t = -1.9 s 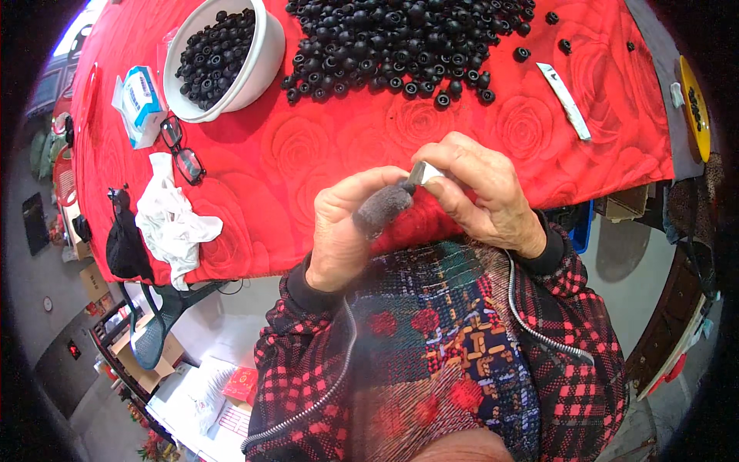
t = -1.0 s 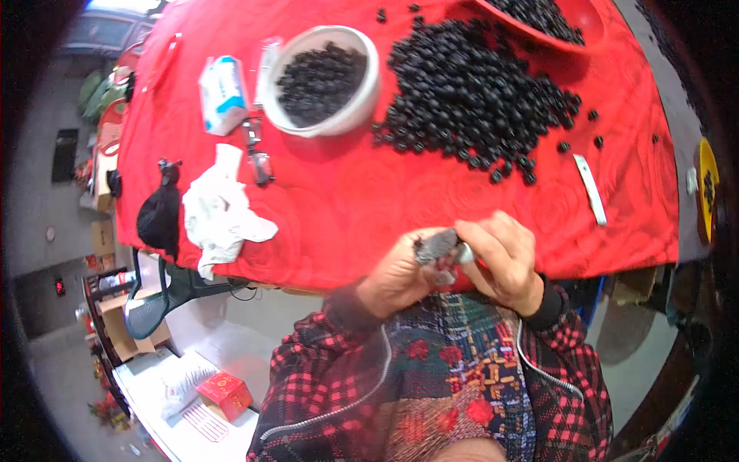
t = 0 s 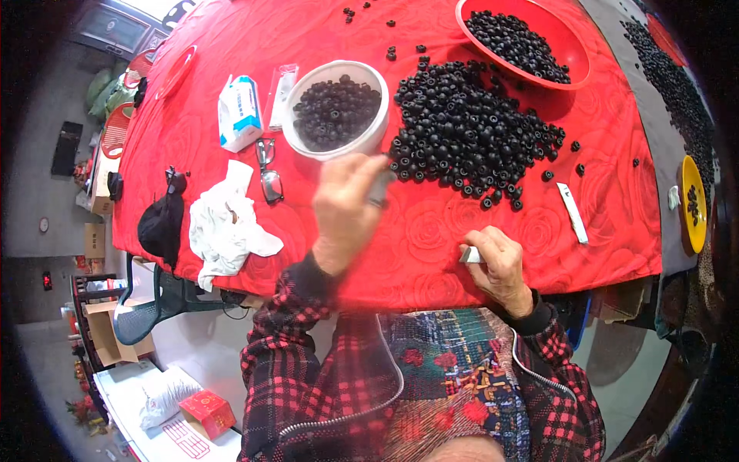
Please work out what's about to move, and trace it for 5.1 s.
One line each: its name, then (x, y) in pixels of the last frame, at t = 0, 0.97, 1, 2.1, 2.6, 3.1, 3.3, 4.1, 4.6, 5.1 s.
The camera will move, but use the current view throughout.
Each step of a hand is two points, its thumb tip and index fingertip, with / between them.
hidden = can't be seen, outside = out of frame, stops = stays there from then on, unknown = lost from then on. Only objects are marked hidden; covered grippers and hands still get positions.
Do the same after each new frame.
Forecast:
small knife with white-wrapped handle: (471, 254) (472, 259) (471, 261) (475, 300) (471, 267) (461, 263) (461, 263) (441, 299) (457, 255) (457, 258)
black hollow plastic ball: hidden (444, 259) (445, 261) (450, 281) (446, 273) (448, 273) (448, 273) (423, 246) (444, 266) (445, 268)
left hand: (371, 171)/(368, 149) (429, 251)/(441, 236) (430, 255)/(442, 239) (440, 280)/(453, 280) (439, 278)/(451, 267) (436, 280)/(451, 265) (437, 281)/(451, 265) (421, 257)/(431, 253) (431, 275)/(446, 259) (431, 276)/(446, 261)
right hand: (467, 253)/(470, 240) (451, 266)/(450, 245) (450, 269)/(449, 248) (450, 292)/(452, 270) (474, 275)/(469, 256) (463, 274)/(464, 254) (464, 272)/(462, 253) (456, 297)/(455, 281) (460, 264)/(458, 250) (460, 267)/(457, 252)

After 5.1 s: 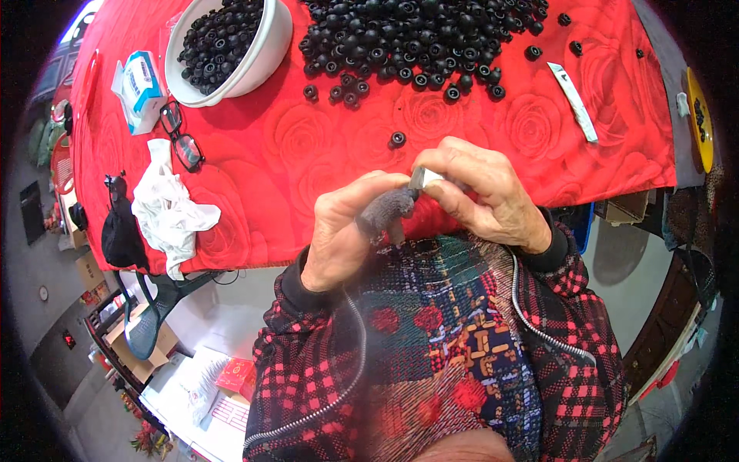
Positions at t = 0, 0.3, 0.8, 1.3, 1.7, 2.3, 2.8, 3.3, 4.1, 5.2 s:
small knife with white-wrapped handle: (425, 178) (424, 179) (453, 195) (441, 241) (457, 236) (452, 210) (454, 245) (464, 228) (426, 190) (454, 191)
black hollow plastic ball: (411, 193) (411, 193) (395, 188) (410, 212) (405, 213) (412, 203) (420, 225) (409, 212) (410, 203) (399, 184)
left hand: (394, 207)/(411, 183) (393, 206)/(410, 184) (379, 191)/(400, 183) (400, 211)/(420, 223) (393, 227)/(408, 209) (392, 215)/(403, 200) (416, 235)/(428, 230) (396, 219)/(418, 203) (390, 212)/(413, 191) (384, 189)/(407, 177)
right hand: (431, 191)/(423, 169) (430, 190)/(423, 171) (440, 217)/(426, 184) (412, 227)/(416, 206) (431, 230)/(427, 203) (408, 220)/(409, 195) (418, 247)/(404, 213) (433, 239)/(435, 205) (429, 204)/(424, 177) (441, 207)/(435, 174)

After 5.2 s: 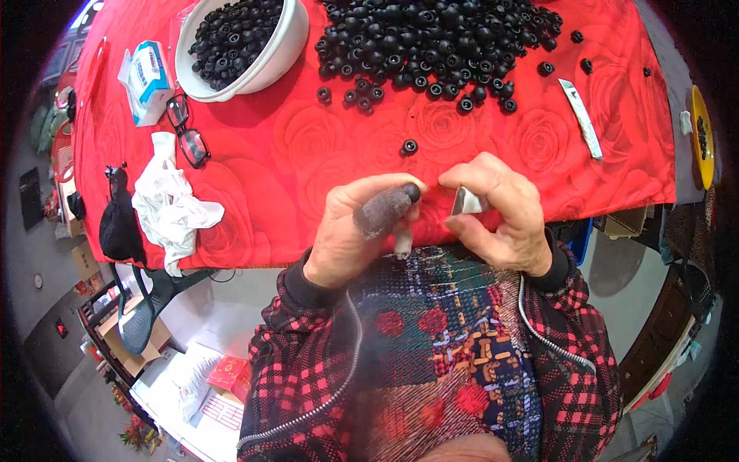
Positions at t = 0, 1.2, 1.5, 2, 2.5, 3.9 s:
small knife with white-wrapped handle: (465, 202) (459, 178) (458, 181) (462, 217) (468, 255) (443, 195)
black hollow plastic ball: (409, 147) (409, 147) (410, 144) (426, 218) (427, 250) (430, 211)
left hand: (396, 196)/(418, 185) (384, 141)/(377, 129) (415, 148)/(408, 132) (424, 214)/(435, 205) (425, 249)/(430, 248) (415, 216)/(432, 199)
right hand: (451, 217)/(449, 184) (457, 180)/(455, 161) (454, 177)/(454, 161) (434, 232)/(424, 205) (430, 264)/(425, 235) (452, 206)/(444, 183)

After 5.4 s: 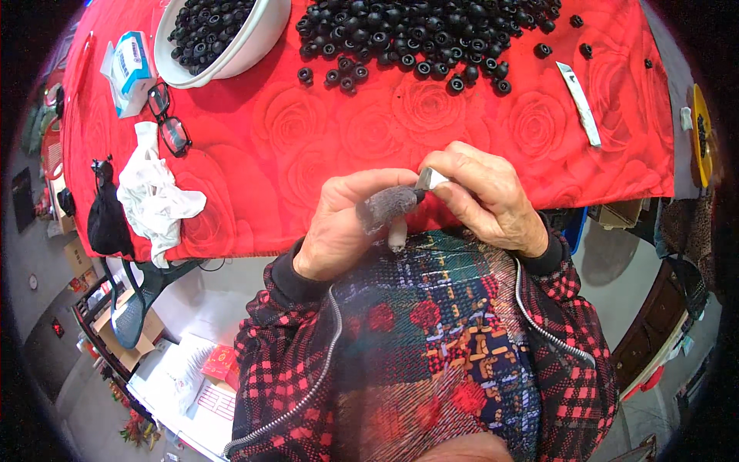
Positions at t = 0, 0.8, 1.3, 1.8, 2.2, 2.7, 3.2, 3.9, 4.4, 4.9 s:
small knife with white-wrapped handle: (431, 179) (438, 165) (443, 173) (447, 181) (426, 203) (449, 201) (449, 220) (434, 194) (422, 189) (425, 185)
black hollow plastic ball: (417, 194) (407, 183) (407, 187) (405, 178) (404, 178) (393, 185) (403, 213) (402, 213) (404, 206) (407, 202)
left hand: (393, 199)/(415, 179) (392, 188)/(406, 170) (384, 189)/(404, 174) (387, 173)/(412, 166) (388, 194)/(407, 168) (387, 200)/(387, 172) (380, 208)/(394, 199) (390, 223)/(406, 206) (397, 218)/(409, 196) (391, 211)/(410, 189)

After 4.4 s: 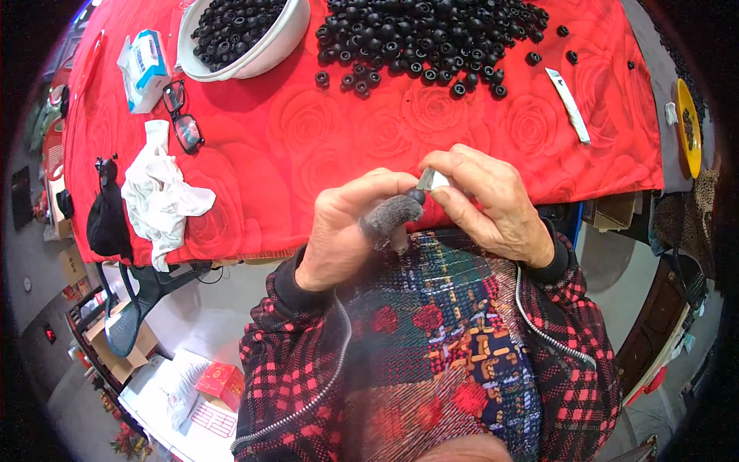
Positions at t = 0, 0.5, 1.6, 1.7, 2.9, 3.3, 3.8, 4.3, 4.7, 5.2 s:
small knife with white-wrapped handle: (432, 180) (434, 178) (431, 166) (431, 167) (463, 161) (450, 163) (445, 163) (438, 164) (426, 171) (425, 165)
black hollow plastic ball: (416, 196) (418, 193) (414, 182) (414, 182) hidden hidden hidden hidden hidden hidden
black hollow plastic ball: (322, 79) (322, 79) (322, 79) (322, 79) (322, 79) (322, 79) (360, 122) (408, 182) (405, 187) (406, 178)
left hand: (410, 208)/(420, 187) (404, 201)/(420, 182) (404, 190)/(418, 172) (403, 191)/(417, 172) (231, 67)/(244, 43) (267, 66)/(268, 53) (344, 88)/(336, 73) (399, 196)/(405, 164) (396, 199)/(404, 171) (396, 188)/(406, 165)
right hand: (439, 195)/(434, 169) (441, 190)/(430, 164) (436, 181)/(430, 159) (435, 182)/(430, 160) (441, 154)/(451, 148) (446, 163)/(446, 148) (443, 165)/(443, 145) (444, 175)/(431, 150) (435, 183)/(426, 158) (433, 179)/(428, 157)

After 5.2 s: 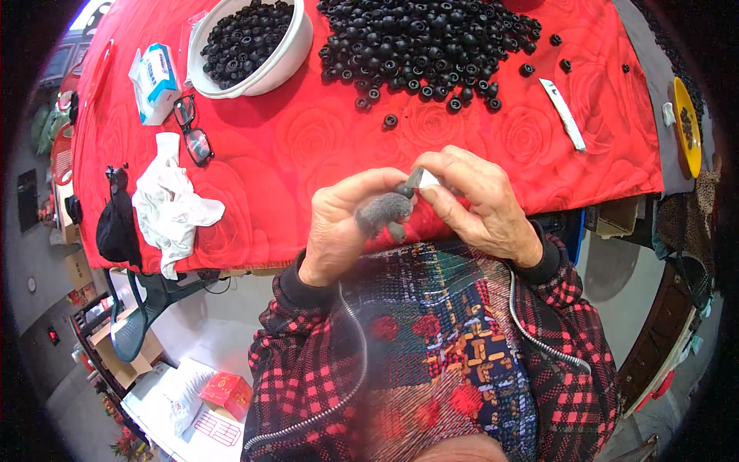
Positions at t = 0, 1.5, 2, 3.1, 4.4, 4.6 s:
small knife with white-wrapped handle: (423, 178) (408, 218) (428, 167) (462, 206) (432, 173) (431, 173)
black hollow plastic ball: (404, 191) (388, 158) (406, 170) (416, 195) (415, 186) (415, 184)
left hand: (395, 200)/(405, 178) (376, 169)/(391, 154) (396, 185)/(394, 161) (405, 202)/(418, 186) (404, 196)/(415, 178) (405, 193)/(416, 176)
right hand: (431, 191)/(425, 170) (423, 215)/(417, 200) (408, 188)/(409, 163) (442, 214)/(440, 184) (439, 185)/(434, 163) (439, 183)/(433, 162)

